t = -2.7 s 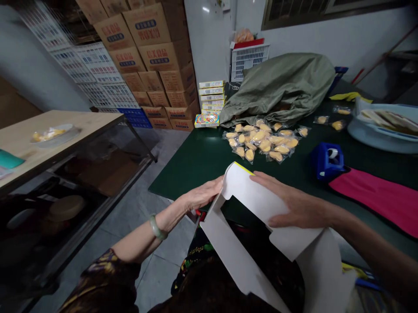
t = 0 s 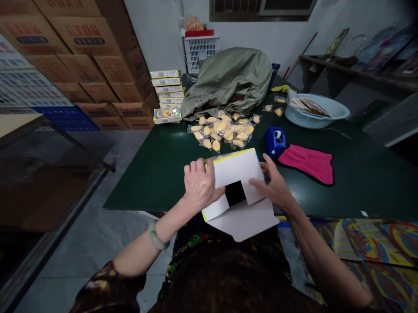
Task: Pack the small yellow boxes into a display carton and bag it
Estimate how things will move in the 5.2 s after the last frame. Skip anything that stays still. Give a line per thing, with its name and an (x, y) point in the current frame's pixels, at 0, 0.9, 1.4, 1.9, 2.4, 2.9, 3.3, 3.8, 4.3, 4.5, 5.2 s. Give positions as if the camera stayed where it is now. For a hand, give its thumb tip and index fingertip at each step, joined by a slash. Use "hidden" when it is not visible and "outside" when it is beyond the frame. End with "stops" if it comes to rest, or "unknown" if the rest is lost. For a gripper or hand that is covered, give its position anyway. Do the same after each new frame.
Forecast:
display carton with white inside: (238, 193) (233, 185) (232, 183) (232, 181) (233, 180) (233, 175) (218, 175) (221, 162) (214, 156) (214, 154) (216, 157)
left hand: (220, 186)/(209, 162) (224, 186)/(214, 160) (219, 183)/(217, 161) (218, 178)/(215, 158) (214, 173)/(215, 164) (206, 192)/(202, 170) (207, 195)/(184, 170) (222, 188)/(189, 163) (225, 182)/(182, 161) stops
right hand: (250, 177)/(266, 154) (247, 196)/(252, 185) (244, 190)/(249, 177) (241, 194)/(229, 185) (249, 188)/(268, 177) (259, 168)/(258, 156) (231, 183)/(244, 155) (229, 174)/(247, 155) (226, 172)/(247, 143) (227, 172)/(241, 137) (236, 161)/(241, 147)

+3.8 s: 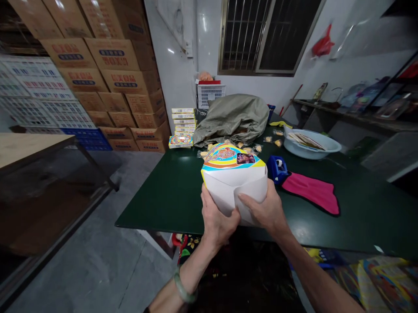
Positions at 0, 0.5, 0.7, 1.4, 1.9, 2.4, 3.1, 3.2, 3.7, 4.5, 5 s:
display carton with white inside: (234, 183) (229, 177) (228, 175) (230, 178) (233, 178) (240, 174) (231, 180) (229, 180) (225, 181) (226, 181) (230, 183)
left hand: (235, 207)/(206, 182) (238, 201)/(201, 180) (240, 200)/(203, 182) (238, 202)/(202, 181) (237, 203)/(203, 179) (208, 183)/(219, 180) (208, 191)/(211, 188) (215, 196)/(217, 190) (213, 209)/(212, 200) (222, 217)/(213, 209) (218, 216)/(214, 208)
right hand: (241, 194)/(256, 178) (239, 191)/(256, 168) (240, 191)/(251, 162) (248, 182)/(251, 170) (244, 187)/(255, 178) (237, 196)/(230, 193) (228, 196)/(223, 190) (228, 199)/(224, 193) (224, 200)/(223, 194) (225, 193)/(225, 193) (243, 229)/(242, 211)

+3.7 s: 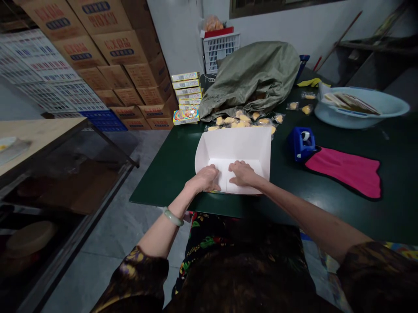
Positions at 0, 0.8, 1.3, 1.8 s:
display carton with white inside: (234, 160) (235, 160) (239, 163) (273, 178)
left hand: (219, 189)/(218, 180) (228, 198)/(219, 189) (225, 196)/(221, 188) (245, 189)/(240, 164)
right hand: (232, 180)/(231, 173) (233, 173)/(233, 172) (250, 210)/(251, 192) (275, 210)/(267, 194)

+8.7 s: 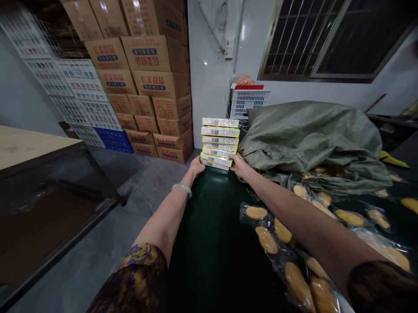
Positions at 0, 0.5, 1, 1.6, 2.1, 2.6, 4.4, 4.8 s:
stack of three small yellow boxes: (220, 131) (212, 134) (205, 152) (220, 197) (222, 220) (227, 221) hidden hidden
stack of four small yellow boxes: (217, 158) (211, 161) (205, 189) (225, 273) (236, 264) stops

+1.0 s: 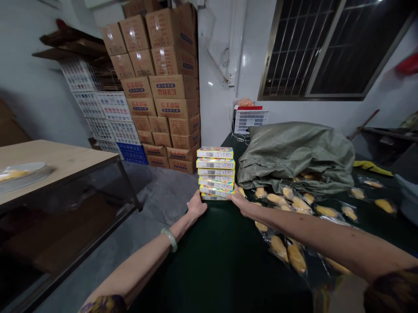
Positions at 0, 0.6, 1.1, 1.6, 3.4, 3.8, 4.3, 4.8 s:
display carton with white inside: (340, 297) (340, 297) (340, 297) (340, 297) (340, 297) (340, 297) outside (334, 306)
stack of three small yellow boxes: (216, 162) (227, 186) (228, 194) (230, 194) outside outside hidden hidden
stack of four small yellow boxes: (216, 187) (230, 229) (236, 222) stops
left hand: (204, 209)/(204, 195) (202, 253)/(206, 232) (219, 175)/(211, 174) (219, 186)/(213, 184) outside outside unknown
right hand: (227, 198)/(225, 182) (249, 244)/(239, 217) (258, 206)/(242, 216) (238, 196)/(225, 206) outside/(259, 306) unknown

